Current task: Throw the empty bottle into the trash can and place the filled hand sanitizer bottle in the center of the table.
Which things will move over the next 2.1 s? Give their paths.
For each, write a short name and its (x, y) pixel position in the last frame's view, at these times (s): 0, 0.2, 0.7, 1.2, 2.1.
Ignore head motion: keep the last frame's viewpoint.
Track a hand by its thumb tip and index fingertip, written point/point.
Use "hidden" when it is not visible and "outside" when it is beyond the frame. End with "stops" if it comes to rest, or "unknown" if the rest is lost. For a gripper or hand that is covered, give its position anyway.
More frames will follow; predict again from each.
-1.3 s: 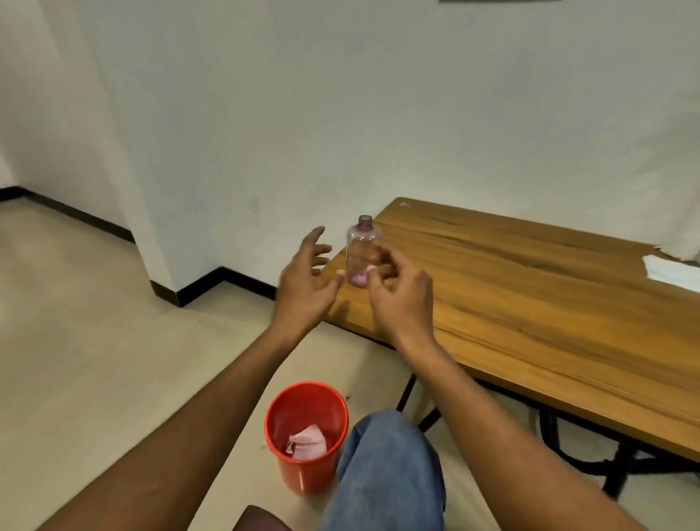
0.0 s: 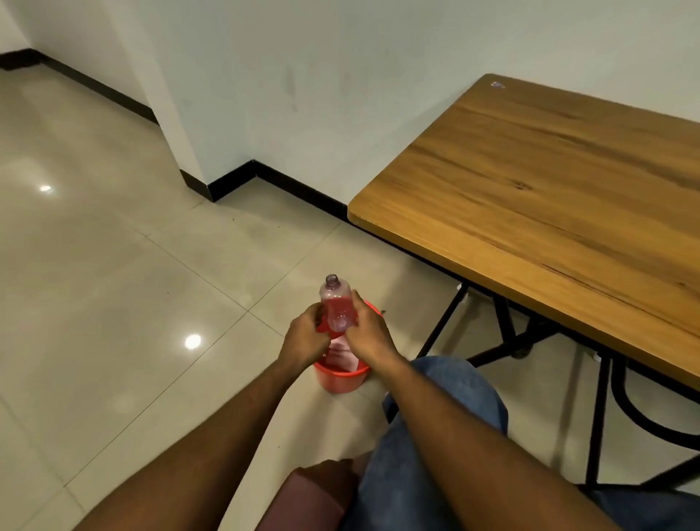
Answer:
empty clear pink bottle without cap: (338, 304) (340, 354) hidden hidden hidden
left hand: (330, 334)/(331, 315) (319, 342)/(318, 319) (357, 227)/(354, 197) outside outside
right hand: (346, 324)/(352, 288) (353, 330)/(366, 292) (420, 294)/(421, 234) unknown

